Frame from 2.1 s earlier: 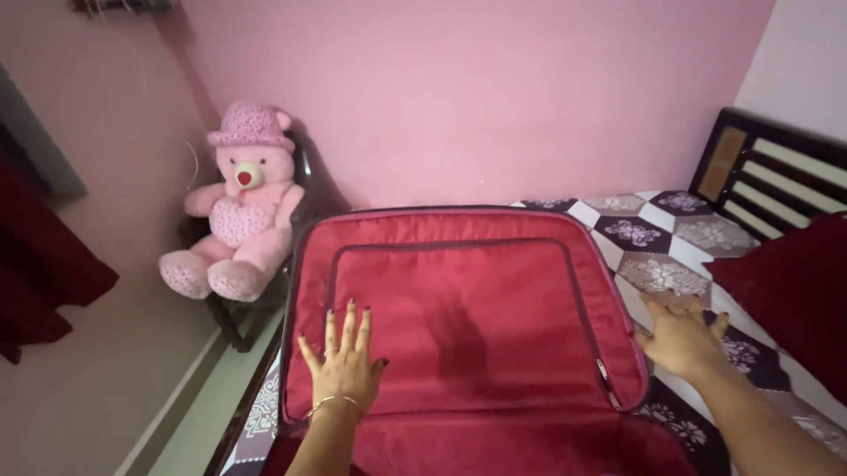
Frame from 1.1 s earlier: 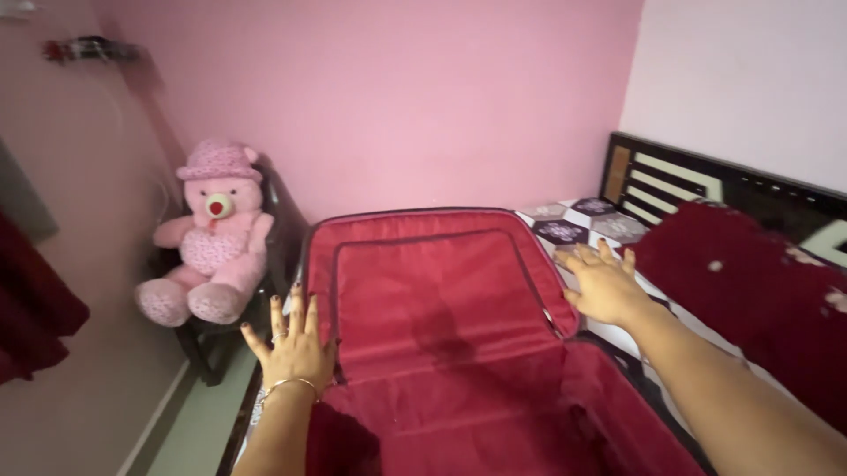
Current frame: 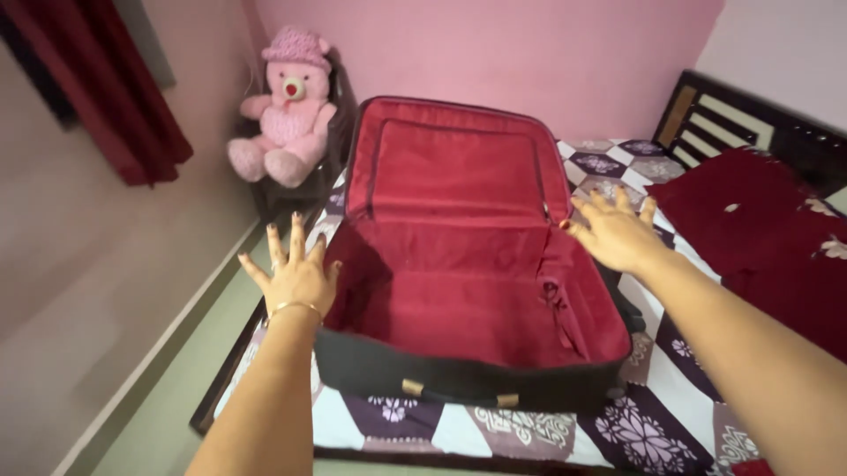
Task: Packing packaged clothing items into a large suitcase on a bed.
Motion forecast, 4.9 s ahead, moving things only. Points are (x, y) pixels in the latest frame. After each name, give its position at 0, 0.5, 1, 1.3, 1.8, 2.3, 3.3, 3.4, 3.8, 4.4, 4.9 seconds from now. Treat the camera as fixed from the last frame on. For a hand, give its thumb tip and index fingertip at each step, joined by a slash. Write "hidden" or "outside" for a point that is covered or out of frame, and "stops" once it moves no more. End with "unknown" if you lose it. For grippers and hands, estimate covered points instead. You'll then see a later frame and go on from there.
left hand: (337, 266)/(323, 239) (215, 320)/(182, 281) outside outside unknown
right hand: (566, 229)/(574, 199) (574, 261)/(585, 240) (411, 324)/(426, 302) (248, 404)/(261, 374) outside/(60, 470) outside outside outside outside outside outside

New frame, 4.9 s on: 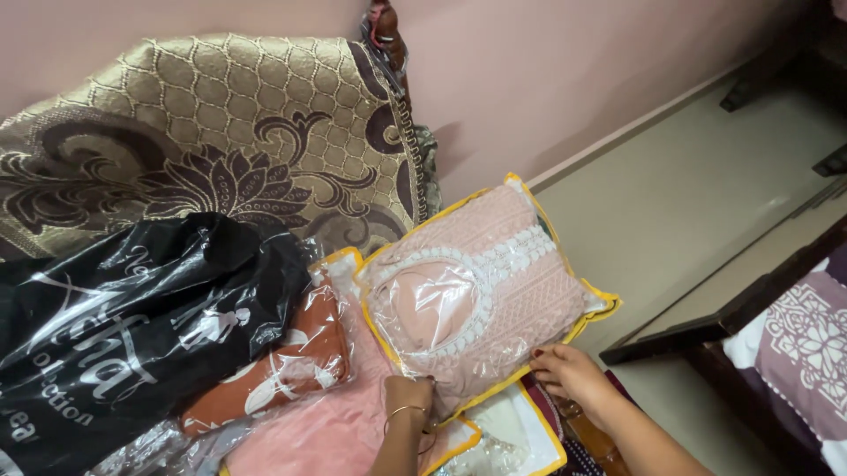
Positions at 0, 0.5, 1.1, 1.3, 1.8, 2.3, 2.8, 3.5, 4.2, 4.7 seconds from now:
left hand: (430, 378)/(411, 386) (430, 371)/(417, 381) (417, 350)/(429, 389) (410, 361)/(409, 388) (420, 335)/(425, 353) (423, 327)/(428, 332) (412, 324)/(428, 330) (384, 305)/(402, 312) (386, 326)/(399, 325) (362, 290)/(378, 290)
right hand: (541, 356)/(534, 356) (538, 361)/(529, 360) (557, 362)/(550, 356) (567, 346)/(564, 342) (537, 339)/(538, 324) (527, 357)/(531, 319) (581, 272)/(575, 266) (562, 253)/(550, 262) (577, 290)/(565, 309) (590, 261)/(569, 279)

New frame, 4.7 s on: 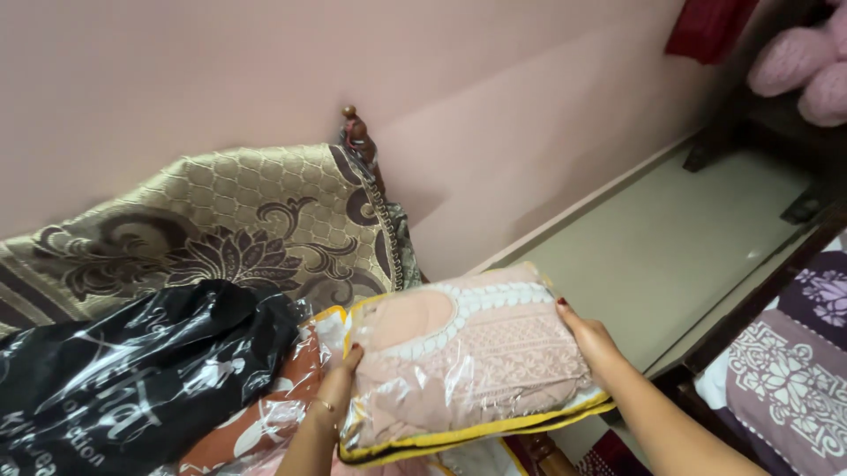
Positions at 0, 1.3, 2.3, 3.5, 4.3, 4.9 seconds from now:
left hand: (360, 348)/(376, 348) (410, 269)/(453, 268) outside outside outside outside
right hand: (562, 304)/(549, 324) outside unknown

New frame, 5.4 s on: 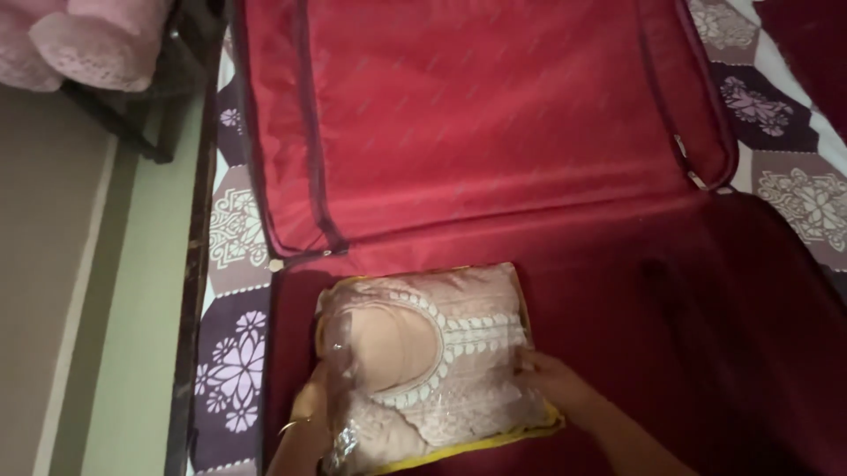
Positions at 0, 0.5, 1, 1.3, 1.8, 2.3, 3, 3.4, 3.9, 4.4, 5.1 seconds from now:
left hand: (348, 383)/(343, 379) (359, 340)/(337, 309) (421, 326)/(392, 269) (424, 329)/(395, 277) (418, 326)/(378, 268) (413, 314)/(376, 265) (401, 280)/(386, 269) (399, 276)/(378, 257) (394, 294)/(394, 286) (354, 335)/(344, 301) (346, 441)/(331, 397)
right hand: (519, 376)/(511, 353) (528, 387)/(531, 336) (469, 323)/(505, 271) (457, 336)/(484, 279) (461, 319)/(479, 269) (431, 319)/(443, 250) (437, 284)/(437, 259) (445, 276)/(465, 239) (455, 286)/(465, 269) (502, 323)/(522, 299) (491, 421)/(484, 361)

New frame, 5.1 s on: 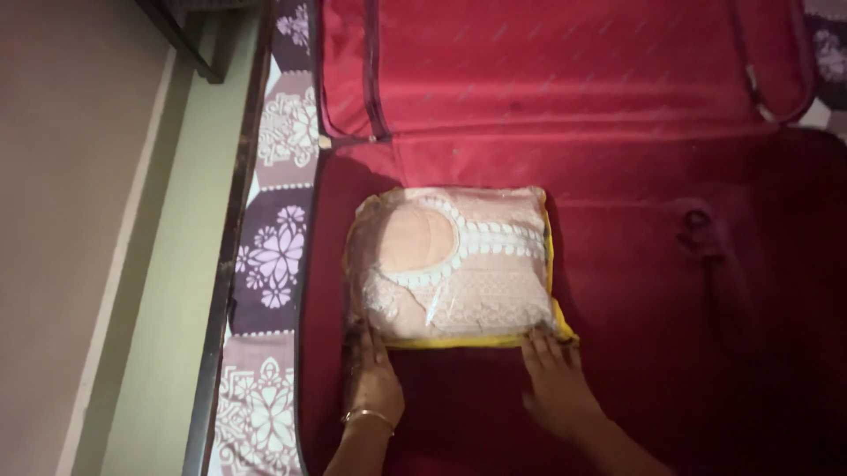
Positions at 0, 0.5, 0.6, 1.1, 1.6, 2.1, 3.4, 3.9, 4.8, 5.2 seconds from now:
left hand: (381, 384)/(373, 341) (378, 396)/(362, 346) (379, 395)/(362, 347) (417, 299)/(380, 260) (452, 315)/(410, 255) (448, 298)/(420, 232) (460, 327)/(409, 286) (452, 323)/(403, 261) (435, 286)/(375, 209) (407, 265)/(346, 198)
right hand: (526, 395)/(527, 335) (528, 404)/(518, 351) (521, 393)/(516, 352) (502, 306)/(531, 254) (478, 322)/(501, 259) (461, 309)/(483, 235) (499, 333)/(542, 282) (511, 320)/(549, 274) (566, 290)/(602, 220) (611, 273)/(647, 200)

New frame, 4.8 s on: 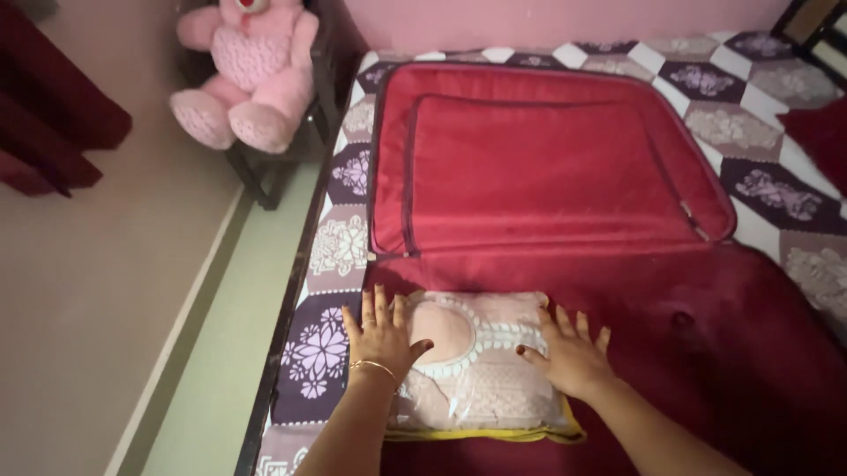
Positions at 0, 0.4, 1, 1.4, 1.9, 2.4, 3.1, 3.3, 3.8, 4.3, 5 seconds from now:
left hand: (432, 339)/(396, 288) (414, 321)/(380, 279) (388, 357)/(361, 305) (388, 355)/(358, 301) (324, 379)/(294, 319) (305, 383)/(270, 319) outside outside outside outside outside
right hand: (520, 346)/(544, 301) (546, 333)/(568, 288) (544, 338)/(565, 296) (551, 334)/(570, 289) (529, 365)/(555, 311) (533, 403)/(564, 341) outside/(617, 447) outside outside outside outside

